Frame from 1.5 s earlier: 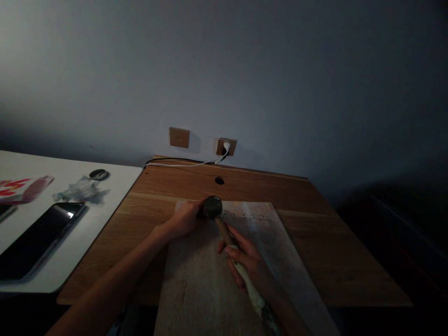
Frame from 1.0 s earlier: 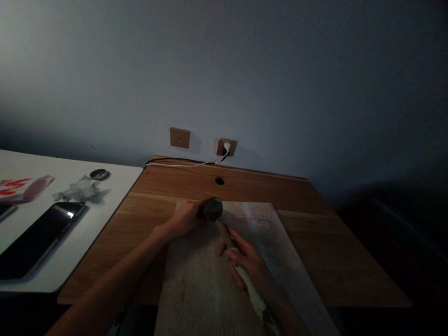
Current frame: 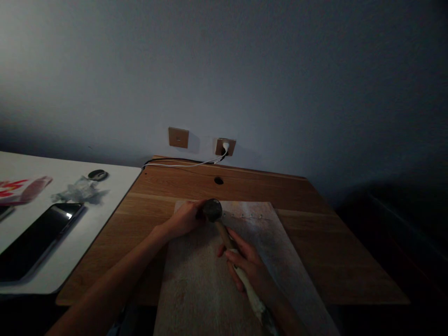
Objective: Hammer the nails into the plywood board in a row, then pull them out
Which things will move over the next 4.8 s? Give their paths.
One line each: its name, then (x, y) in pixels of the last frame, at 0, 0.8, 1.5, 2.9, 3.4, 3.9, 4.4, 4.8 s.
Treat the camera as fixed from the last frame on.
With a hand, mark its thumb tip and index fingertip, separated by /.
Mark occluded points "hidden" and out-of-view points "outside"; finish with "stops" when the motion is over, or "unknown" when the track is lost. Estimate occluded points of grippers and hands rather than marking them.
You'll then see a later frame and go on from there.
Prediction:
hammer with black head and pale handle: (230, 246) (231, 247) (275, 247) (221, 242) (221, 242) (219, 245) (227, 244) (273, 268)
left hand: (202, 218)/(213, 205) (202, 218)/(212, 209) (252, 285)/(243, 289) (192, 220)/(202, 205) stops
right hand: (225, 249)/(218, 227) (229, 250)/(221, 227) (276, 250)/(261, 238) (212, 247)/(206, 227) (211, 249)/(203, 231) (211, 253)/(204, 231) (221, 252)/(223, 224) (266, 267)/(263, 272)

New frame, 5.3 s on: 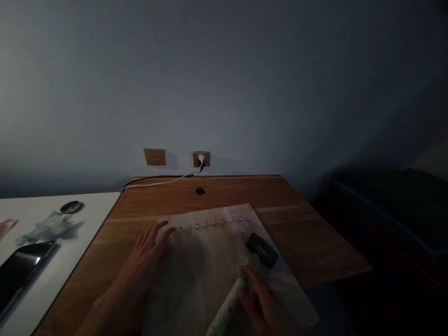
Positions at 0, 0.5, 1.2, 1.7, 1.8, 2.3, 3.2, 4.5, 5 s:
plywood board: (217, 271) (222, 267) (300, 238) (295, 239) (296, 239) (263, 249) (219, 266) (216, 271) (216, 271)
left hand: (164, 247)/(174, 231) (177, 305)/(190, 281) (252, 239)/(256, 239) (288, 279)/(287, 262) (290, 282)/(287, 262) (246, 284)/(248, 272) (187, 212)/(191, 211) (179, 225)/(181, 221) (178, 225)/(181, 222)
right hand: (242, 289)/(237, 271) (299, 302)/(289, 281) (367, 273)/(363, 271) (361, 255)/(363, 254) (361, 254)/(362, 255) (337, 270)/(334, 263) (245, 196)/(246, 202) (238, 211)/(242, 214) (236, 212)/(242, 215)

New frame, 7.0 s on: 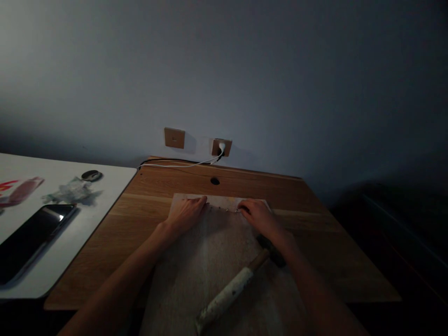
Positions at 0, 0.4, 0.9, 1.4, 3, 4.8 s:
plywood board: (223, 261) (223, 261) (223, 261) (223, 261) (223, 261) (185, 241)
bunch of small silver nails: (223, 209) (219, 209) (221, 210) (219, 207) (204, 205) (227, 236)
left hand: (206, 205)/(204, 208) (203, 197)/(203, 202) (208, 211)/(212, 209) (213, 206)/(212, 210) unknown
right hand: (242, 209)/(236, 212) (236, 210)/(232, 213) (238, 209)/(230, 209) (227, 208)/(222, 209) (204, 202)/(197, 202) (251, 274)/(247, 254)

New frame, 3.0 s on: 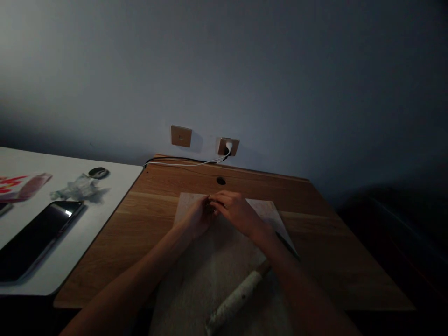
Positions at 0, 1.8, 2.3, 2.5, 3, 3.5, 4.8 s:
hammer with black head and pale handle: (253, 278) (253, 278) (253, 278) (253, 278) (253, 278) (253, 278) (294, 268)
plywood board: (228, 263) (192, 241) (175, 237) (178, 237) (228, 256) (233, 261) (233, 261)
bunch of small silver nails: (212, 205) (236, 239) stops
right hand: (212, 202)/(205, 202) (259, 277)/(255, 256) (235, 273)/(229, 256) (235, 270)/(230, 256) (291, 273)/(288, 264) (274, 277)/(267, 261) (289, 256)/(290, 239)

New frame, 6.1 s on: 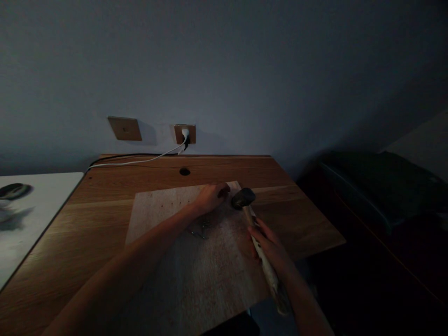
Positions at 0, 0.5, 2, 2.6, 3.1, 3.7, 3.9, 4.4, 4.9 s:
hammer with black head and pale handle: (256, 239) (253, 230) (249, 228) (248, 228) (248, 228) (247, 228) (247, 228) (250, 234) (249, 234)
left hand: (222, 196)/(228, 193) (224, 197)/(226, 194) (223, 197)/(226, 194) (222, 197)/(225, 195) (222, 197)/(226, 195) (222, 197)/(225, 194) (222, 197)/(226, 194) (214, 208)/(215, 205) (211, 216)/(212, 213)
right hand: (247, 226)/(246, 222) (242, 213)/(246, 224) (238, 211)/(241, 220) (237, 211)/(240, 221) (237, 212)/(240, 221) (237, 212)/(239, 219) (237, 213)/(240, 222) (241, 217)/(244, 227) (241, 216)/(244, 228)

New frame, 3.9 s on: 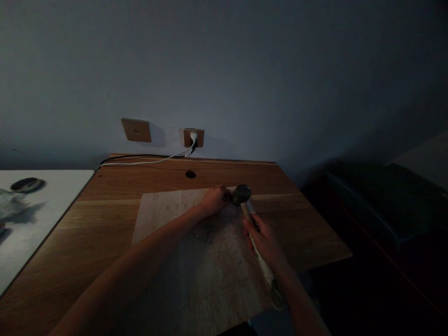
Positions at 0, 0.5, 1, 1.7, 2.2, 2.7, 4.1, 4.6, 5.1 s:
hammer with black head and pale handle: (253, 234) (256, 241) (256, 240) (256, 242) (255, 242) (247, 229) (241, 234) stops
left hand: (227, 202)/(230, 199) (219, 212)/(221, 209) (216, 220)/(217, 217) (218, 201)/(226, 196) (219, 200)/(225, 199) (218, 200)/(224, 200) (218, 202)/(225, 193) stops
right hand: (243, 218)/(245, 228) (246, 223)/(249, 233) (246, 222)/(249, 234) (246, 222)/(248, 233) (246, 223)/(248, 234) (238, 215)/(237, 216) (233, 225)/(231, 225) stops

